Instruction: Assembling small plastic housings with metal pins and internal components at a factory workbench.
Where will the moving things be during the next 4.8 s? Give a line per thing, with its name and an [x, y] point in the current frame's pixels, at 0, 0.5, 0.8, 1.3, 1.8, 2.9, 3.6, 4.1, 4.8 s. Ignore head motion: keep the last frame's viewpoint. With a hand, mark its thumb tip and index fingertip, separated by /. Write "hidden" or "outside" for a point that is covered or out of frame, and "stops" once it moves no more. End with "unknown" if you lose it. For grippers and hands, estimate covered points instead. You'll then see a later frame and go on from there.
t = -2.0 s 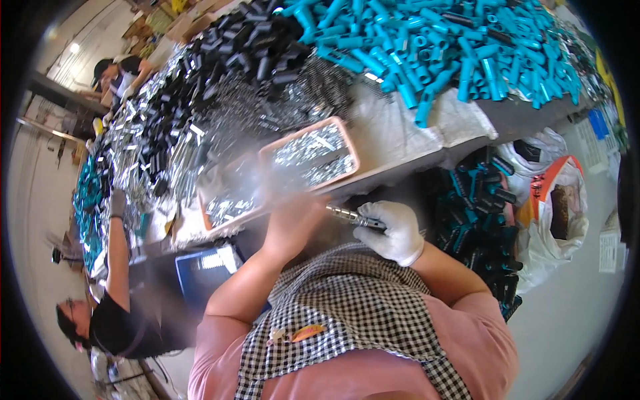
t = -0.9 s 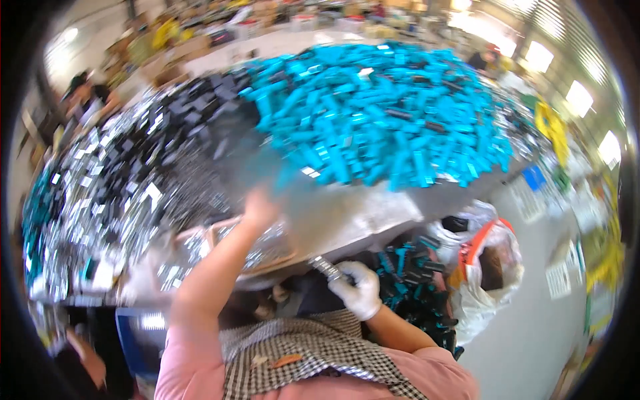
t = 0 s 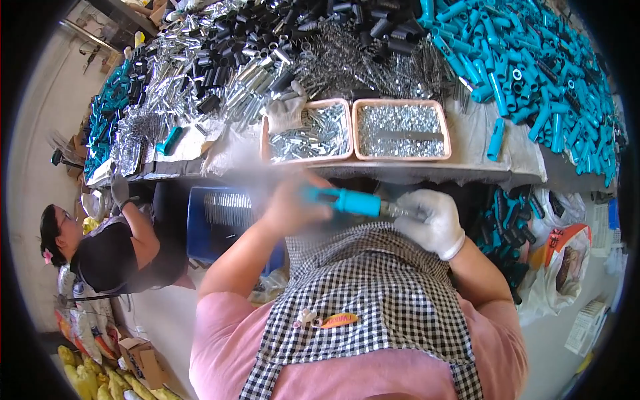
teal slotted barrel housing: [345, 201] [378, 225] [398, 182] [394, 195] [379, 199] [389, 229] [387, 231] [391, 232] [395, 223]
left hand: [330, 216]/[324, 188] [367, 238]/[372, 217] [346, 152]/[353, 137] [328, 143]/[334, 139] [349, 165]/[340, 141] [372, 231]/[372, 226] [373, 235]/[371, 229] [378, 236]/[375, 228] [382, 219]/[378, 214]
right hand: [398, 225]/[401, 209] [373, 246]/[379, 217] [398, 204]/[405, 191] [398, 213]/[401, 202] [384, 220]/[394, 205] [378, 243]/[384, 224] [378, 245]/[380, 225] [383, 245]/[385, 228] [385, 235]/[387, 214]

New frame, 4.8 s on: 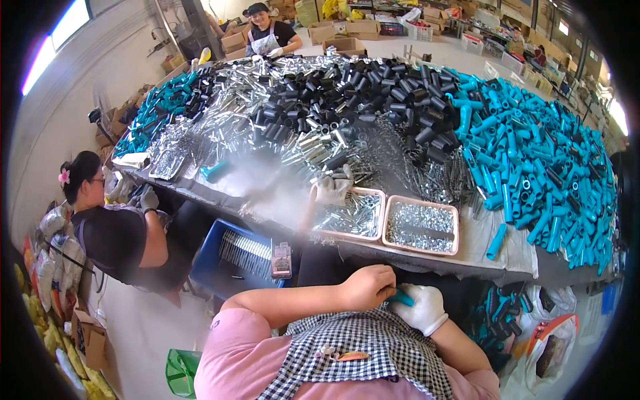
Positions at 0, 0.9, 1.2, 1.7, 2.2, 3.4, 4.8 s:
teal slotted barrel housing: [401, 297] [422, 259] [431, 265] [425, 263] [414, 266] [470, 261] [430, 274]
left hand: [392, 292]/[390, 287] [407, 270]/[409, 264] [419, 277]/[418, 274] [420, 275]/[414, 274] [416, 266]/[401, 257] [418, 207]/[420, 201] [415, 241]/[422, 232]
right hand: [390, 306]/[396, 289] [436, 265]/[408, 274] [446, 271]/[416, 290] [437, 272]/[416, 273] [429, 282]/[405, 296] [464, 282]/[477, 264] [436, 301]/[442, 280]

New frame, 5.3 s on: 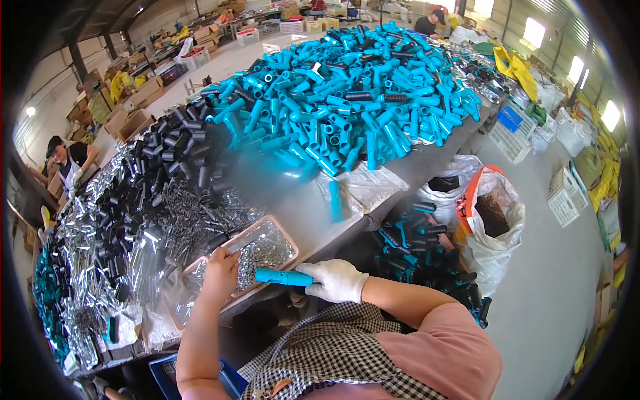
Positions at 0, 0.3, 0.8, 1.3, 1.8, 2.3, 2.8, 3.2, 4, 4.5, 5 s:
metal valve tube: hidden hidden hidden hidden [338, 290] [334, 298] [315, 325] [312, 336] [283, 344] [266, 348] [267, 349]
teal slotted barrel housing: [284, 278] [276, 294] [296, 311] [303, 302] [303, 265] [294, 276] [278, 312] [280, 329] [271, 344] [236, 334] [237, 336]
left hand: [236, 264]/[238, 257] [252, 294]/[250, 288] [283, 327]/[275, 309] [285, 309]/[281, 299] [261, 260]/[259, 258] [257, 267]/[256, 262] [271, 320]/[270, 314] [271, 333]/[270, 328] [270, 359]/[264, 347] [211, 344]/[190, 343] [211, 345]/[191, 348]
right hand: [309, 291]/[299, 272] [298, 304]/[289, 287] [310, 320]/[292, 302] [322, 308]/[293, 287] [315, 276]/[307, 259] [308, 279]/[299, 272] [287, 310]/[279, 305] [279, 328]/[277, 321] [292, 349]/[266, 331] [240, 344]/[241, 330] [238, 343]/[245, 329]

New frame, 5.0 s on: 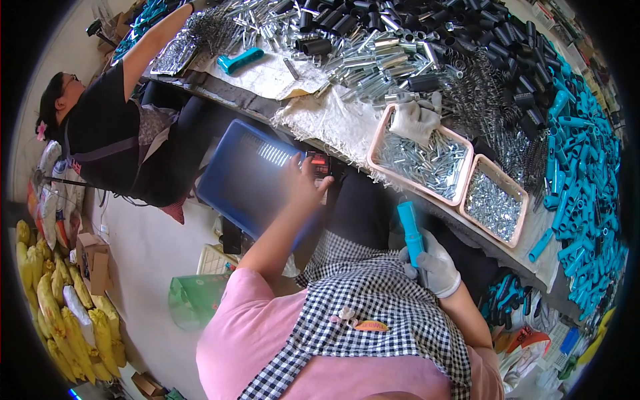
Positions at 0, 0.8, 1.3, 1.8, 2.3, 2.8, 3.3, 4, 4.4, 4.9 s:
metal valve tube: [422, 277] [427, 282] [434, 283] [463, 279] [473, 271] [466, 301] [458, 309] [420, 286] [411, 275] hidden
teal slotted barrel housing: [411, 233] [422, 236] [429, 237] [464, 226] [475, 218] [470, 246] [464, 267] [435, 264] [442, 243] [459, 224]
black plastic sleeve: [424, 83] [424, 83] [424, 83] [424, 83] [430, 73] [487, 138] [484, 241] [457, 236] [462, 236] [470, 257]
left hand: [331, 179]/[309, 159] [329, 201]/[312, 181] [338, 186]/[319, 163] [377, 65]/[366, 42] [421, 87]/[414, 64] [457, 117]/[475, 109] [464, 233]/[481, 204] [457, 236]/[456, 244] [458, 261]/[451, 250] [444, 258]/[449, 237]
right hand: [425, 254]/[409, 228] [435, 258]/[417, 233] [443, 257]/[425, 232] [475, 254]/[454, 227] [487, 245]/[468, 217] [484, 280]/[459, 242] [476, 288]/[461, 251] [537, 201]/[547, 200] [544, 206]/[549, 204] [472, 267]/[494, 232]

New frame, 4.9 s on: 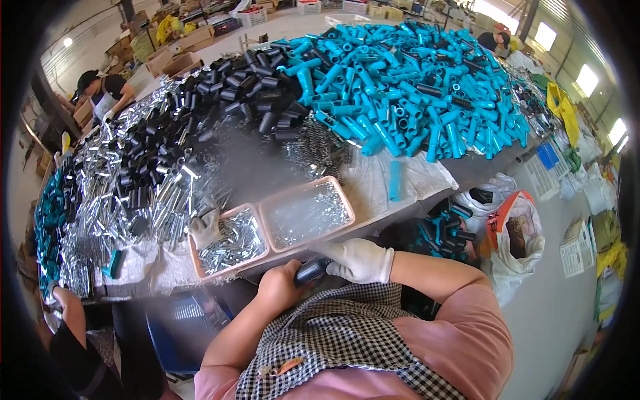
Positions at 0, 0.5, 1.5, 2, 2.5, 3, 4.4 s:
teal slotted barrel housing: [288, 259] [289, 236] [284, 248] hidden hidden hidden hidden
black plastic sleeve: [311, 271] [285, 241] [278, 256] [277, 286] [291, 318] [294, 310] [270, 295]
teal pistol-grip housing: hidden hidden [369, 146] [334, 264] [326, 294] [330, 290] [318, 310]
teal plastic tube housing: [396, 180] [353, 172] [347, 173] stops
left hand: [310, 285]/[299, 270] [300, 257]/[286, 246] [292, 268]/[277, 256] [268, 297]/[261, 284] [298, 330]/[295, 313] [291, 317]/[286, 306] [241, 257]/[239, 267]
right hand: [328, 272]/[309, 239] [352, 175]/[361, 147] [374, 168]/[358, 144] [338, 282]/[316, 264] [334, 304]/[313, 305] [337, 301]/[311, 294] [303, 284]/[281, 298]

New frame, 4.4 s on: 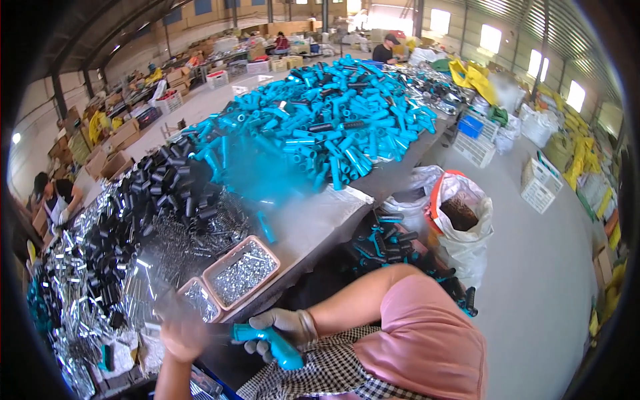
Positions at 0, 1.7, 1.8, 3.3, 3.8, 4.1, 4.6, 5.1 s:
metal valve tube: hidden hidden hidden hidden [221, 322] [226, 325] [244, 325] [265, 324]
teal slotted barrel housing: hidden hidden hidden [191, 321] [227, 343] [233, 352] hidden hidden
black plastic sleeve: [219, 333] [232, 349] [223, 346] [215, 329] hidden hidden hidden hidden
teal pistol-grip housing: [272, 342] [242, 327] [228, 323] [249, 333] [238, 376] [240, 385] hidden hidden
left hand: [196, 314]/[196, 321] [232, 355]/[223, 347] [226, 354]/[217, 346] [192, 320]/[168, 308] [221, 331]/[234, 327] [224, 328]/[239, 326] [251, 322]/[250, 313] [277, 329]/[270, 322]
right hand: [247, 322]/[238, 340] [241, 295]/[226, 286] [243, 302]/[229, 294] [256, 350]/[228, 314] [277, 201]/[278, 199] [273, 196]/[274, 196] [258, 244]/[253, 244] [268, 319]/[255, 324]

